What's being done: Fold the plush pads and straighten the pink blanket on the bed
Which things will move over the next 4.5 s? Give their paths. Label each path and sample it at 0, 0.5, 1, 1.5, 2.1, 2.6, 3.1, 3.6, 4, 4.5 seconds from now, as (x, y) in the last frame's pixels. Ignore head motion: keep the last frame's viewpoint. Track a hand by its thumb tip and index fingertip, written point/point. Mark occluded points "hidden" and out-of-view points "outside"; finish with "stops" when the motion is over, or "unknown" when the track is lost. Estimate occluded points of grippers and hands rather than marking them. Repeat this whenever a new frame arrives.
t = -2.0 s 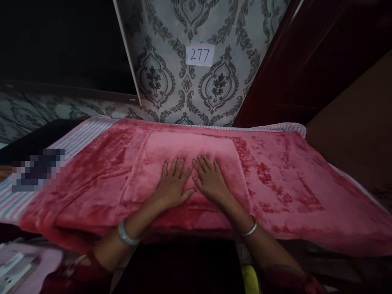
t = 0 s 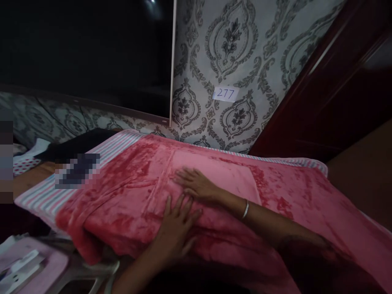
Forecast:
left hand: (191, 233)/(201, 210) (189, 240)/(200, 213) (187, 235)/(195, 211) (175, 226)/(181, 205) (174, 220)/(180, 202) (189, 200)/(197, 191) (244, 192)/(254, 184) (239, 167)/(241, 167) (246, 162)/(248, 165) (224, 185)/(235, 178)
right hand: (183, 189)/(174, 178) (182, 161)/(181, 155) (180, 160)/(178, 151) (168, 168)/(165, 162) (172, 153)/(171, 147) (217, 222)/(208, 199) (217, 219)/(210, 197) (220, 217)/(213, 194) (219, 219)/(212, 196) (197, 223)/(186, 203)

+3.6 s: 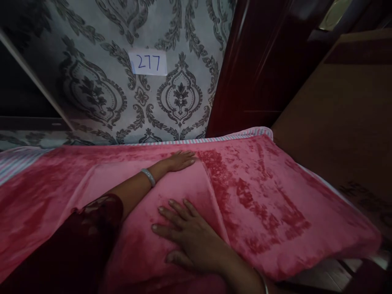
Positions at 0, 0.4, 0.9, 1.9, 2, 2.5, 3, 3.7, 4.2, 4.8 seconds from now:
left hand: (194, 162)/(197, 160) (192, 162)/(198, 161) (173, 199)/(186, 183) (146, 216)/(166, 198) (146, 217)/(162, 196) (130, 170)/(138, 164) (167, 182)/(178, 169) (198, 172)/(202, 162) (199, 161)/(201, 157) (206, 188)/(209, 170)
right hand: (163, 265)/(152, 228) (163, 268)/(153, 230) outside/(101, 273) outside outside outside (111, 288)/(95, 259) (172, 282)/(159, 241) (170, 280)/(159, 240) (186, 259)/(177, 227)

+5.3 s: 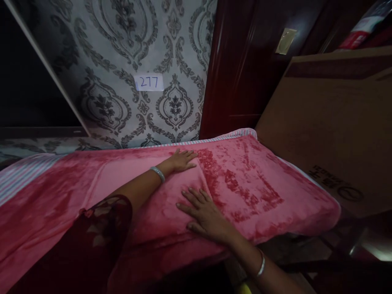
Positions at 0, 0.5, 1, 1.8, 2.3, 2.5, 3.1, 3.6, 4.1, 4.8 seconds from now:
left hand: (196, 165)/(198, 155) (174, 179)/(181, 171) (164, 165)/(169, 159) (139, 190)/(148, 177) (127, 166)/(131, 164) (124, 162)/(126, 160) (142, 187)/(142, 172) (111, 218)/(123, 200) (85, 258)/(94, 226) (63, 250)/(75, 229)
right hand: (183, 228)/(176, 206) (146, 242)/(136, 223) (145, 245)/(135, 225) (87, 272)/(72, 250) (89, 269)/(74, 249) (87, 270)/(74, 249) (178, 173)/(181, 163) (201, 185)/(201, 173) (214, 219)/(217, 194) (217, 211)/(209, 199)

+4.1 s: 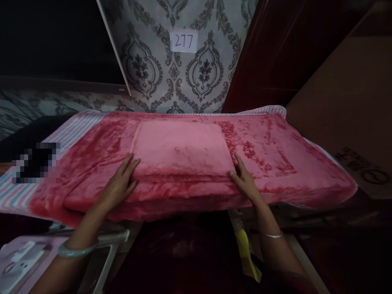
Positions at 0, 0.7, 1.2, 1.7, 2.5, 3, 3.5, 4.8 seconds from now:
folded pink plush pad: (181, 149) (179, 146) (182, 135) (183, 154) stops
left hand: (135, 177)/(139, 159) (126, 165)/(130, 155) (105, 78)/(106, 74) (148, 125)/(146, 125) (191, 136)/(196, 133) (191, 137)/(197, 133) (172, 172)/(182, 170) (169, 187)/(176, 173)
right hand: (228, 170)/(233, 154) (233, 164)/(227, 155) (250, 87)/(246, 93) unknown

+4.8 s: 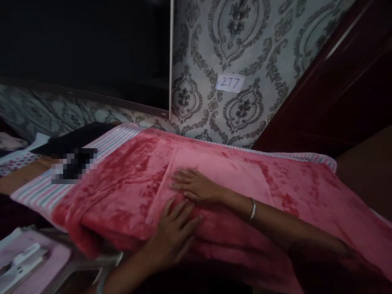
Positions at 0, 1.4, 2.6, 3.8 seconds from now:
left hand: (192, 233)/(205, 218) (241, 199)/(249, 192) (260, 197)/(269, 192) (226, 181)/(231, 171)
right hand: (183, 193)/(171, 183) (224, 227)/(214, 204) (244, 231)/(235, 208) (243, 230)/(235, 209)

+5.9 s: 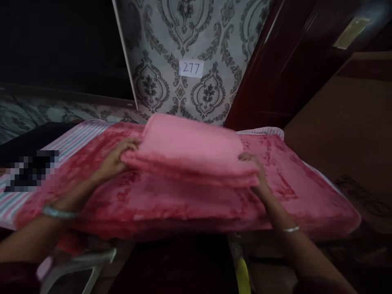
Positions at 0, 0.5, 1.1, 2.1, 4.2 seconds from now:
folded pink plush pad: (191, 151) (189, 165) (189, 165) (189, 165) (182, 168)
left hand: (139, 156)/(137, 151) (163, 166)/(168, 153) (168, 177)/(172, 164) (180, 158)/(178, 146) (140, 160)/(138, 153)

